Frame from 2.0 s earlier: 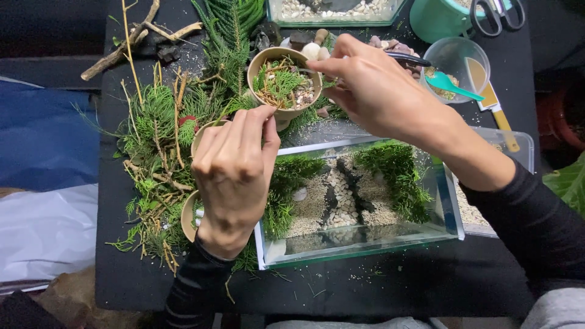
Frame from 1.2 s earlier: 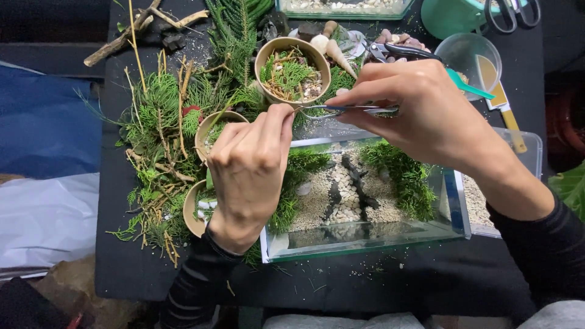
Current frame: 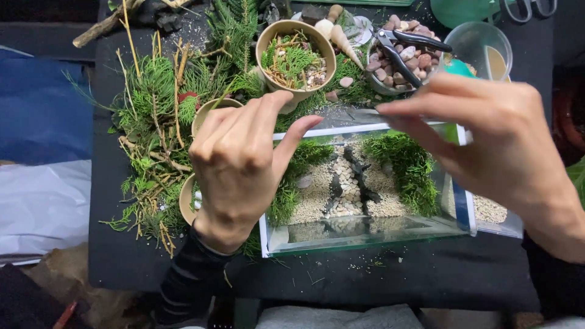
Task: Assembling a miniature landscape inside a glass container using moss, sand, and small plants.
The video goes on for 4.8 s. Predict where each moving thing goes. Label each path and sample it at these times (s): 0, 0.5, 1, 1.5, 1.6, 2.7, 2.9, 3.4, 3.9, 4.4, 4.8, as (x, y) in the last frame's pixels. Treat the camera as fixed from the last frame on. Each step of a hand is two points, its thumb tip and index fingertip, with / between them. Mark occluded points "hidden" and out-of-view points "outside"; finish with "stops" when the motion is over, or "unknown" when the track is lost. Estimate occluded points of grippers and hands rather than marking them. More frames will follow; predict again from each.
metal tweezers: (375, 114) (337, 203) hidden hidden hidden hidden hidden hidden hidden hidden hidden
left hand: (319, 118)/(289, 97) (335, 127)/(305, 113) (333, 130)/(302, 126) stops
right hand: (395, 123)/(379, 110) (365, 197)/(348, 195) (352, 194)/(340, 199) (345, 198)/(339, 201) (345, 199)/(338, 202) (341, 203)/(335, 206) (341, 205)/(336, 206) (340, 203)/(333, 204) (342, 201)/(334, 203) stops

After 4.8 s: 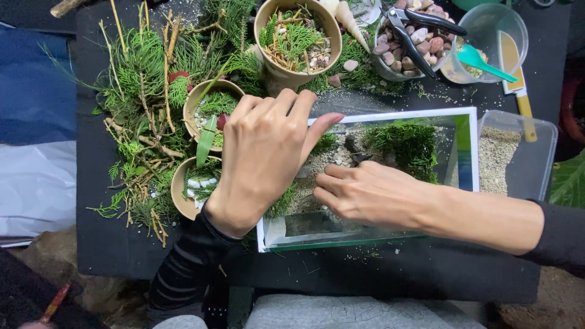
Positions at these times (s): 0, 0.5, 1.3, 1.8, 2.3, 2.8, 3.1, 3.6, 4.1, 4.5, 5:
metal tweezers: hidden (319, 198) hidden hidden (404, 226) hidden hidden hidden hidden (386, 184) (446, 185)
small thin twig: hidden hidden hidden hidden hidden hidden hidden hidden hidden (364, 164) (381, 168)
left hand: (338, 118)/(308, 110) (336, 118)/(311, 107) (339, 119)/(308, 114) (340, 125)/(309, 127) (337, 131)/(299, 142) (339, 129)/(302, 139) (342, 128)/(304, 136) (342, 128)/(304, 135) (342, 129)/(304, 134) (342, 128)/(320, 110) (374, 173)/(346, 150)
right hand: (347, 190)/(333, 191) (350, 190)/(343, 192) (378, 185)/(359, 184) (425, 193)/(404, 168) (411, 235)/(408, 211) (391, 174)/(378, 158) (375, 171)/(370, 156) (374, 167)/(370, 154) (370, 166)/(366, 157) (398, 171)/(395, 172) (404, 177)/(403, 168)

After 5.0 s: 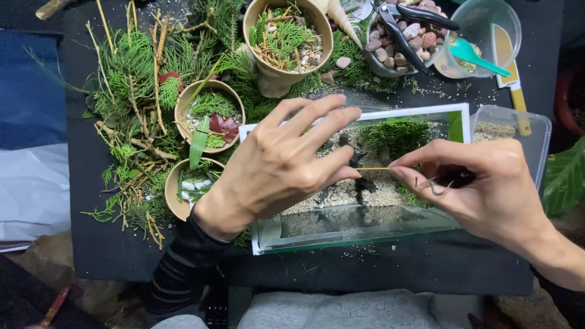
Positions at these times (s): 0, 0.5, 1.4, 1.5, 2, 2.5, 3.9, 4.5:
metal tweezers: (437, 186) (409, 186) (384, 163) (384, 163) (381, 162) (328, 194) hidden hidden
small thin twig: (372, 169) (357, 162) (362, 158) (361, 158) (357, 158) hidden hidden hidden
left hand: (364, 176)/(336, 152) (345, 146)/(329, 158) (348, 148)/(340, 147) (347, 150)/(343, 147) (356, 162)/(342, 146) (353, 149)/(343, 126) (350, 148)/(337, 136) (349, 147)/(338, 135)
right hand: (394, 178)/(394, 168) (370, 175)/(371, 165) (403, 178)/(386, 148) (403, 177)/(385, 149) (403, 176)/(387, 153) (358, 188)/(342, 189) (338, 195)/(350, 201) (346, 191)/(354, 206)

